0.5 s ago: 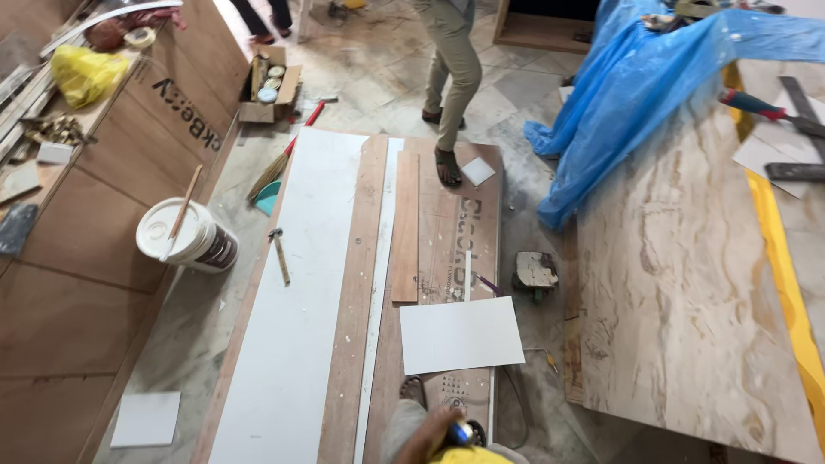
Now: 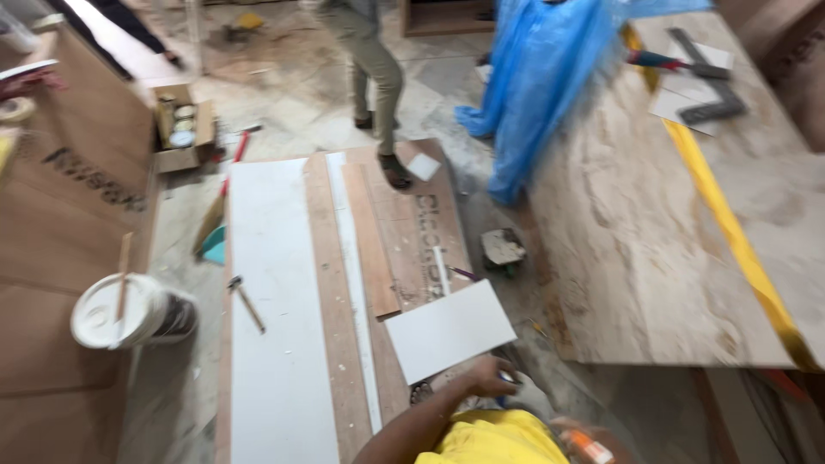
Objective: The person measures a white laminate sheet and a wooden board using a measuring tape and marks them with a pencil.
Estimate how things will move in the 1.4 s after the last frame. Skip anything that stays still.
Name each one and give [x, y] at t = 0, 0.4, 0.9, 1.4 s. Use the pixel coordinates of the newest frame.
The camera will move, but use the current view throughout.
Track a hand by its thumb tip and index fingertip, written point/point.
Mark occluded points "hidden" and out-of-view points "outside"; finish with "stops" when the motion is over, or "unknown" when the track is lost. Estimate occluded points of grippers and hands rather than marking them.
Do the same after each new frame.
blue and yellow measuring tape: [507, 382] [507, 342] [447, 314] [473, 374]
orange pencil: [588, 445] [511, 324] [445, 303] [473, 363]
left hand: [515, 393]/[517, 382] [517, 330]/[516, 327] [445, 297]/[448, 301] [475, 354]/[479, 360]
right hand: [556, 419]/[549, 421] [510, 356]/[514, 349] [519, 344]/[519, 336] [530, 404]/[528, 387]

